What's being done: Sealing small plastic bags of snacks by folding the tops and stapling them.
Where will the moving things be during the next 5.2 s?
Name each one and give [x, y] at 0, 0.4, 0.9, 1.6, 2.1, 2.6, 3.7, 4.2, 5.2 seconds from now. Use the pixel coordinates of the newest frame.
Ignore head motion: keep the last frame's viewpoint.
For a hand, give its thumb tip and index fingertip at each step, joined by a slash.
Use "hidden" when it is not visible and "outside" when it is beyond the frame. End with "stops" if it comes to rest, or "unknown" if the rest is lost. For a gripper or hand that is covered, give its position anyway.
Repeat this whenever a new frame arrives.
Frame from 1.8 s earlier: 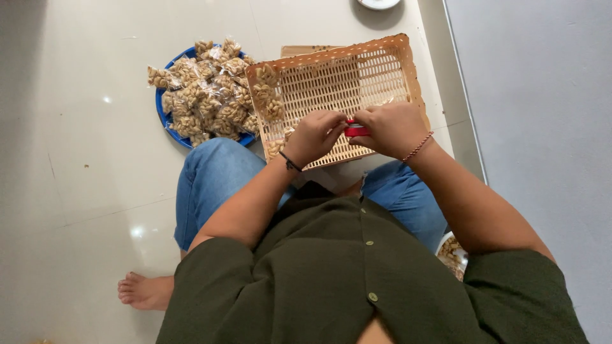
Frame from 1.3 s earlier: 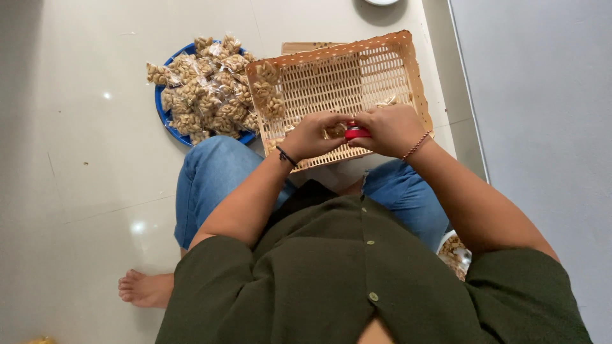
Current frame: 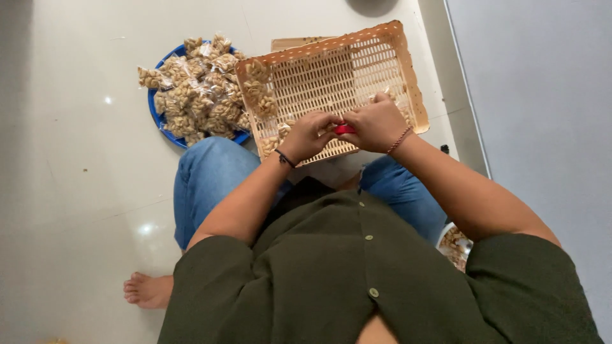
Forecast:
red stapler: [346, 128] [348, 121] [356, 124] [346, 122] [344, 124] [341, 126] [335, 130] [296, 113] [303, 118]
left hand: [339, 136]/[342, 123] [332, 119]/[336, 111] [325, 111]/[325, 105] [331, 123]/[330, 117] [345, 143]/[341, 115] [339, 140]/[336, 122] [326, 122]/[336, 118] [288, 101]/[305, 109] [292, 103]/[317, 113]
right hand: [343, 138]/[349, 123] [343, 133]/[352, 117] [343, 140]/[355, 114] [336, 136]/[348, 117] [340, 135]/[345, 119] [340, 137]/[341, 122] [320, 141]/[334, 113] [424, 205]/[429, 189] [472, 326]/[477, 331]

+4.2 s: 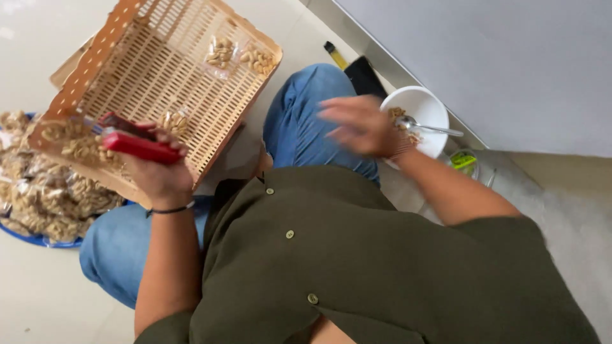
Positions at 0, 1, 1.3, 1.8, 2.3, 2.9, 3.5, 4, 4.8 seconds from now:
red stapler: [140, 141] [153, 138] [155, 137] [156, 134] [161, 135] [170, 134] [226, 141] [244, 138] [242, 142]
blue stapler: hidden hidden hidden [452, 193] [470, 221] [540, 154] [400, 37] [390, 47] [312, 47]
round metal dish with green staple boxes: [463, 166] [463, 166] [463, 166] [459, 179] [469, 208] [522, 160] [379, 43] [374, 54] [303, 55]
left hand: [113, 141]/[149, 127] [123, 136]/[166, 120] [128, 134]/[171, 119] [128, 132]/[170, 119] [134, 130]/[174, 121] [148, 126]/[183, 123] [251, 149]/[224, 137] [232, 146]/[231, 147] [239, 152]/[232, 139]
right hand: [332, 131]/[323, 116] [460, 178]/[467, 177] [464, 164]/[473, 172] [446, 209]/[444, 208] [476, 253]/[469, 255] [555, 168]/[550, 164] [422, 44]/[420, 46] [416, 49]/[409, 52] [327, 49]/[326, 40]

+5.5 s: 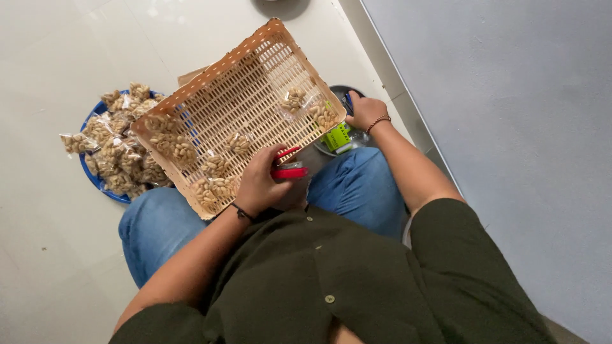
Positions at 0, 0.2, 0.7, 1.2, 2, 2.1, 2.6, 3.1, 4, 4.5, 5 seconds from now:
red stapler: [288, 166] [342, 155] [346, 147] [350, 139] stops
blue stapler: [349, 102] [372, 102] [438, 142] [431, 133] [285, 125] [285, 124] [280, 141] [278, 162] [281, 164] [276, 167] [271, 168]
small clear bag of snacks: [238, 144] [238, 144] [238, 144] [238, 144] [248, 140] [238, 149] [241, 165] [250, 171] stops
left hand: [294, 180]/[286, 147] [336, 165]/[338, 139] [348, 111]/[344, 110] [383, 150]/[385, 150] [257, 143]/[245, 138] [245, 148]/[238, 137] [238, 157]/[243, 151] [253, 165]/[254, 161] [257, 176]/[257, 165] [275, 187]/[263, 163] [271, 179]/[261, 167]
right hand: [345, 118]/[352, 95] [373, 100]/[376, 89] [441, 141]/[442, 131] [433, 136]/[437, 119] [276, 150]/[276, 124] [273, 146]/[274, 122] [272, 148]/[266, 134] [263, 186]/[263, 157] [266, 183]/[267, 162] [261, 186]/[262, 164] [254, 185]/[258, 167]

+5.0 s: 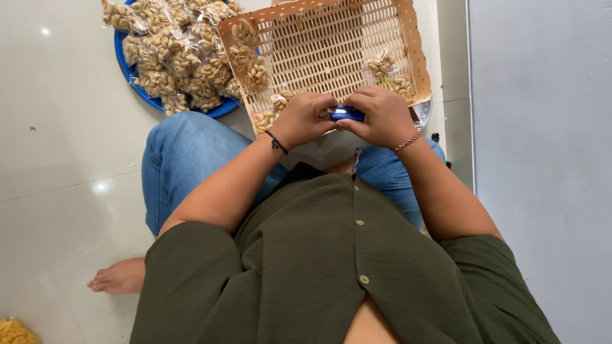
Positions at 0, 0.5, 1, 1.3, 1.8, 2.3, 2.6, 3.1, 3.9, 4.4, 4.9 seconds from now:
blue stapler: [347, 115] [353, 99] [331, 101] [345, 105] stops
small clear bag of snacks: [325, 114] [321, 102] [312, 90] [334, 86] [344, 87] [344, 84] [329, 77] [326, 79] [335, 82] [338, 95] [343, 97]
left hand: [341, 126]/[336, 110] [327, 116]/[333, 91] [314, 79]/[315, 73] [336, 80]/[329, 62] [343, 94]/[339, 87] [360, 99]/[344, 74] [338, 82]/[333, 71] [334, 83]/[330, 74] [338, 88]/[329, 71] [341, 97]/[334, 76] [349, 97]/[348, 87]
right hand: [337, 124]/[346, 107] [343, 116]/[347, 92] [322, 116]/[327, 89] [338, 92]/[340, 84] [347, 91]/[352, 82] [350, 94]/[353, 74] [392, 122]/[392, 107] [497, 234]/[494, 216] [441, 110]/[439, 88] [348, 106]/[353, 99] [355, 102]/[358, 98]

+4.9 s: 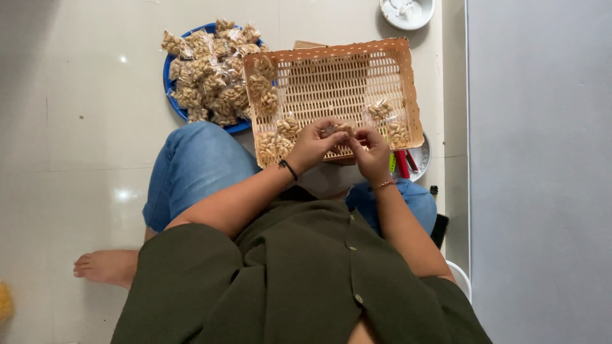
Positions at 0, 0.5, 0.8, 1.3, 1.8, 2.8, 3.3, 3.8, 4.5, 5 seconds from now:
small clear bag of snacks: [338, 131] [344, 128] [332, 121] [339, 127] [341, 133] [341, 131] [249, 61] [227, 37] [230, 36] [243, 35]
left hand: [344, 132]/[345, 124] [349, 136]/[338, 116] [337, 127]/[330, 103] [342, 132]/[339, 118] [343, 136]/[343, 129] [344, 135]/[344, 119] [269, 64]/[273, 63] [230, 50]/[239, 53] [237, 46]/[244, 38] [260, 60]/[252, 57]
right hand: [347, 136]/[351, 134] [351, 132]/[357, 129] [333, 145]/[345, 125] [339, 139]/[344, 133] [347, 136]/[350, 133] [350, 136]/[355, 132] [380, 137]/[381, 129] [445, 218]/[447, 220] [438, 207]/[445, 227] [434, 208]/[441, 214]

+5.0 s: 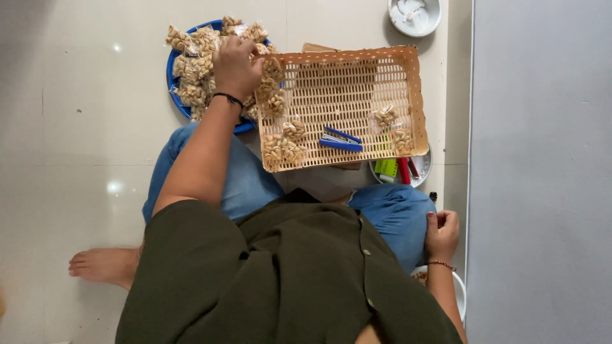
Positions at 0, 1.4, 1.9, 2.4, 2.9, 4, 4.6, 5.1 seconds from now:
blue stapler: [341, 140] [341, 140] [341, 140] [341, 140] [341, 140] [328, 135] [357, 108] [335, 122]
small clear bag of snacks: [272, 69] [337, 118] [324, 119] [327, 126] [326, 136] [307, 116] [305, 109] [318, 118]
left hand: [264, 59]/[256, 56] [340, 117]/[341, 114] [327, 124]/[328, 110] [335, 132]/[336, 120] [333, 126]/[333, 125] [317, 111]/[317, 110] [315, 106]/[316, 106] [324, 116]/[326, 116]
right hand: [431, 212]/[437, 219] [337, 121]/[337, 109] [333, 129]/[339, 110] [334, 128]/[337, 121] [332, 133]/[337, 127] [326, 148]/[331, 123] [346, 124]/[351, 96] [331, 138]/[341, 117]

